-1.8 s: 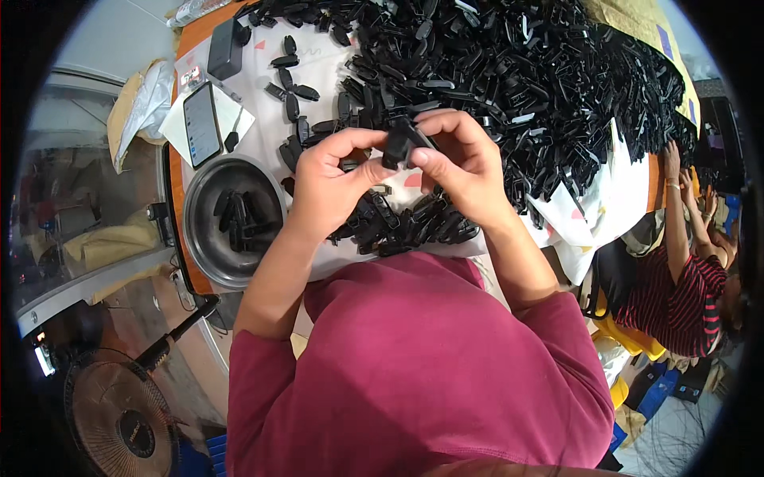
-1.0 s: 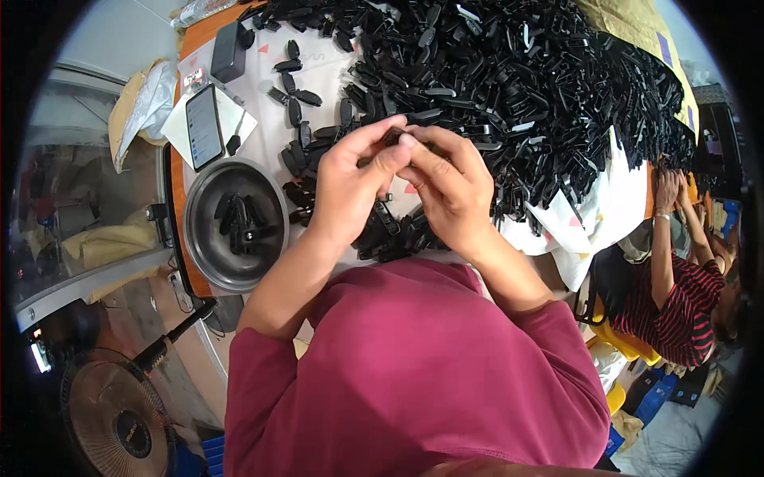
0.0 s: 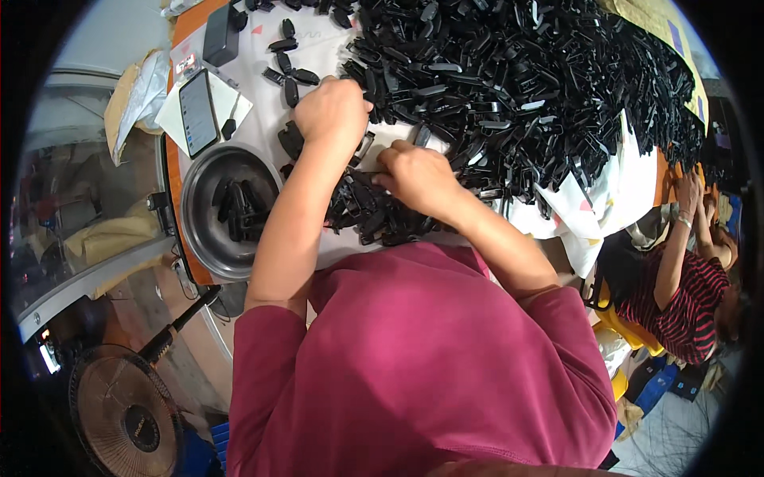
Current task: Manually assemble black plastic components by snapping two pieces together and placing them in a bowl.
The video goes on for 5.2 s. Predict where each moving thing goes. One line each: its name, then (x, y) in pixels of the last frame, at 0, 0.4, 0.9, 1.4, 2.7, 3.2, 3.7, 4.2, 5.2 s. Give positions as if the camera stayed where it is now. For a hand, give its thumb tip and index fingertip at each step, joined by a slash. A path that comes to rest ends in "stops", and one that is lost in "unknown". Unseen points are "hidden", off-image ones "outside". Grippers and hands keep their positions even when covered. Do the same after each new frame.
black plastic shell: hidden (342, 83) (386, 129) (396, 140) hidden hidden hidden hidden hidden
black plastic clip frame: hidden hidden (413, 122) (414, 140) hidden hidden hidden hidden hidden
black plastic shell: hidden hidden hidden hidden hidden (357, 91) (409, 114) (410, 115) (382, 154)
black plastic clip frame: hidden hidden hidden hidden (364, 156) (428, 124) (454, 117) (427, 131) (388, 154)
left hand: (361, 107)/(345, 102) (339, 95)/(334, 84) (382, 153)/(381, 122) (395, 158)/(385, 126) (363, 105)/(349, 102) (354, 98)/(344, 89) (411, 135)/(400, 103) (403, 122)/(407, 98) (389, 163)/(379, 134)
right hand: (382, 174)/(389, 164) (377, 185)/(378, 174) (409, 131)/(401, 108) (434, 122)/(436, 131) (380, 165)/(382, 159) (425, 132)/(434, 98) (450, 128)/(446, 94) (429, 141)/(428, 114) (385, 161)/(388, 135)

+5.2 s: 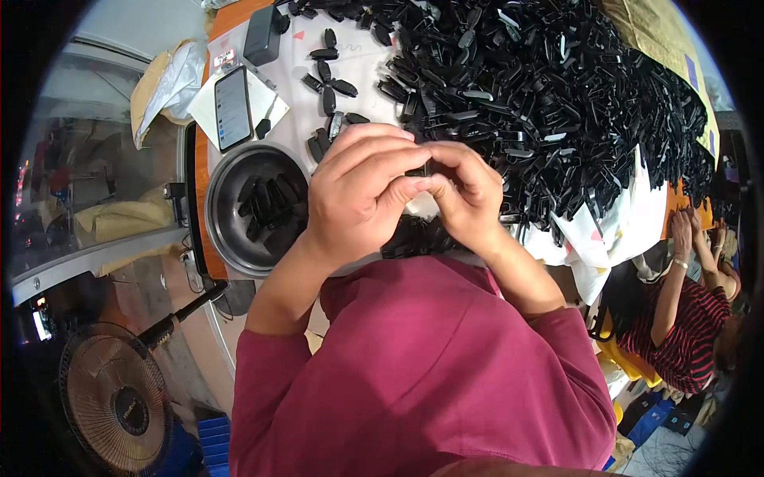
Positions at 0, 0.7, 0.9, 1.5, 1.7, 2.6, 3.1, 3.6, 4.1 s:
black plastic shell: hidden hidden hidden hidden hidden (440, 143) (446, 134) (455, 151) (458, 156)
black plastic clip frame: hidden hidden hidden (407, 180) (455, 146) (486, 150) (490, 145) (479, 154) (472, 160)
left hand: (427, 179)/(421, 152) (423, 157)/(425, 142) (435, 195)/(431, 152) (408, 139)/(408, 123) (404, 142)/(401, 127) (441, 158)/(439, 123) (443, 152)/(436, 124) (452, 170)/(447, 141) (450, 172)/(451, 134)
right hand: (419, 177)/(425, 153) (417, 172)/(432, 149) (425, 181)/(431, 159) (418, 194)/(419, 183) (457, 160)/(457, 129) (482, 165)/(492, 128) (496, 170)/(500, 147) (485, 172)/(498, 145) (486, 178)/(488, 153)

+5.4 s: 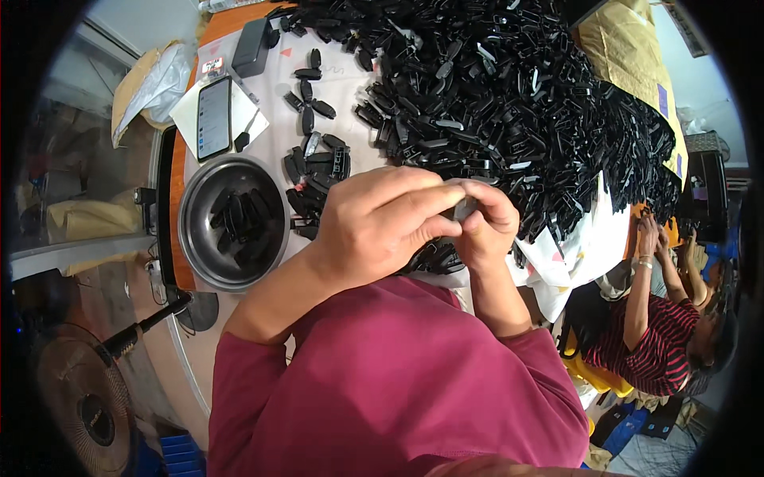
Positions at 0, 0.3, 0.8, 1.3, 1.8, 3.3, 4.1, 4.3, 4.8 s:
black plastic shell: (462, 209) (414, 187) hidden hidden hidden hidden hidden hidden hidden
black plastic clip frame: (464, 209) (416, 188) hidden hidden hidden hidden hidden hidden hidden
black plastic shell: hidden hidden hidden hidden (335, 164) (431, 169) hidden hidden hidden
black plastic shell: hidden hidden (354, 175) (354, 175) (354, 175) (354, 175) (354, 175) (354, 175) (356, 206)
left hand: (453, 230)/(452, 189) (401, 188)/(399, 162) (244, 211)/(234, 198) (340, 173)/(326, 166) (338, 177)/(338, 158) (429, 192)/(430, 156) (322, 128)/(320, 113) (336, 156)/(333, 150) (352, 205)/(345, 192)
right hand: (470, 226)/(463, 182) (462, 204)/(437, 163) (403, 183)/(400, 175) (374, 191)/(377, 178) (386, 137)/(384, 135) (427, 203)/(441, 175) (407, 180)/(408, 160) (375, 181)/(374, 169) (385, 119)/(389, 117)

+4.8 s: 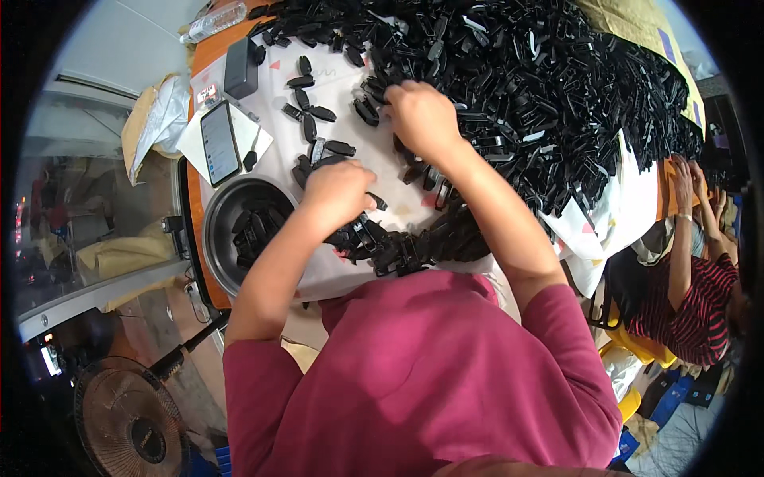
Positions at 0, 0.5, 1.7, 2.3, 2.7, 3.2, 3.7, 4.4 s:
black plastic shell: (375, 200) (387, 169) (420, 148) (438, 159) (429, 167) (362, 149) hidden hidden
black plastic clip frame: hidden (412, 107) (446, 147) (443, 161) (432, 169) (361, 150) hidden hidden
black plastic shell: hidden hidden hidden hidden hidden hidden (417, 163) (403, 168)
left hand: (373, 199)/(364, 187) (393, 180)/(382, 170) (426, 169)/(418, 134) (424, 168)/(423, 142) (407, 170)/(411, 149) (365, 119)/(368, 118) (406, 169)/(404, 164) (408, 181)/(402, 157)
right hand: (392, 108)/(395, 105) (428, 109)/(415, 92) (465, 161)/(456, 131) (439, 182)/(442, 150) (433, 181)/(436, 148) (455, 160)/(452, 145) (450, 195)/(445, 190) (442, 177)/(446, 166)

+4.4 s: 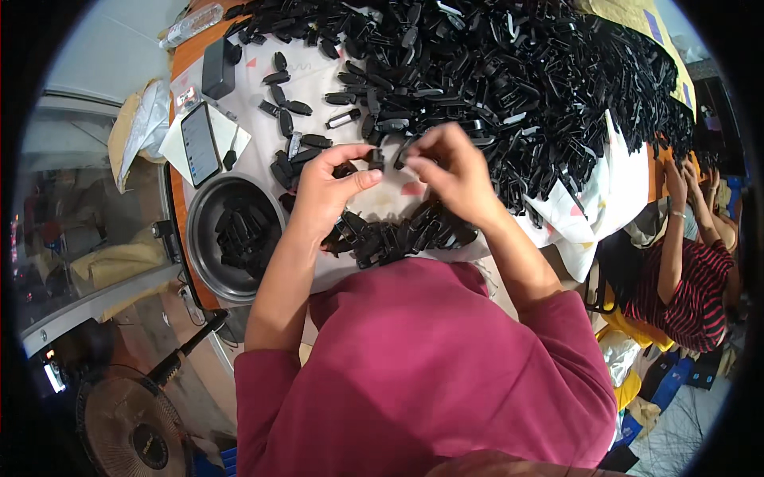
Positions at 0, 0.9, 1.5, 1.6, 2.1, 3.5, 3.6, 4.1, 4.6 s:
black plastic shell: (375, 160) (417, 164) (303, 191) (255, 209) hidden hidden hidden hidden hidden
black plastic clip frame: (405, 154) (425, 166) (306, 191) (255, 209) hidden hidden hidden hidden hidden
black plastic clip frame: hidden hidden hidden hidden hidden (430, 159) (414, 157) (404, 161) (390, 170)
left hand: (381, 173)/(374, 148) (417, 174)/(413, 144) (317, 190)/(305, 173) (274, 204)/(261, 193) (407, 160)/(394, 157) (395, 178)/(389, 148) (399, 186)/(392, 152) (395, 173)/(382, 137) (359, 162)/(364, 144)
right hand: (415, 166)/(419, 155) (418, 189)/(423, 153) (395, 164)/(389, 119) (430, 137)/(424, 114) (435, 165)/(441, 159) (429, 165)/(419, 145) (437, 156)/(421, 134) (418, 176)/(405, 148) (400, 182)/(403, 156)

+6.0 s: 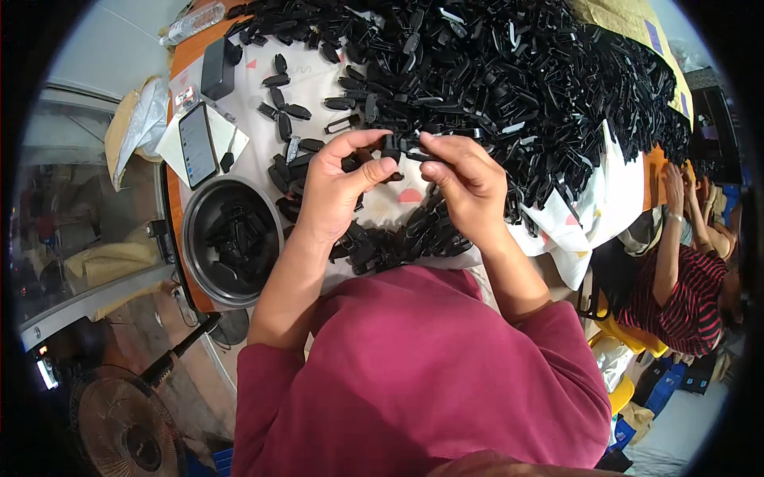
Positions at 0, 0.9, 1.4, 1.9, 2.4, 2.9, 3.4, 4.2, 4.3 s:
black plastic shell: (390, 149) (416, 131) (439, 173) (421, 193) hidden hidden hidden hidden hidden
black plastic clip frame: (417, 149) (428, 132) (441, 173) (422, 193) hidden hidden hidden hidden hidden
black plastic shell: hidden hidden hidden hidden (353, 194) (373, 186) (399, 176) (389, 179) (388, 178)
black plastic clip frame: hidden hidden hidden hidden (383, 187) (431, 156) (428, 169) (396, 182) (394, 179)
left hand: (392, 167)/(388, 138) (422, 141)/(413, 113) (438, 192)/(433, 152) (429, 201)/(425, 175) (252, 210)/(236, 197) (373, 143)/(365, 137) (382, 170)/(385, 161) (372, 175)/(382, 165) (375, 178)/(388, 158)
right hand: (426, 165)/(426, 135) (441, 152)/(437, 129) (435, 182)/(440, 145) (421, 201)/(425, 169) (382, 198)/(388, 178) (432, 160)/(428, 139) (426, 189)/(432, 157) (414, 195)/(402, 172) (415, 191)/(405, 170)

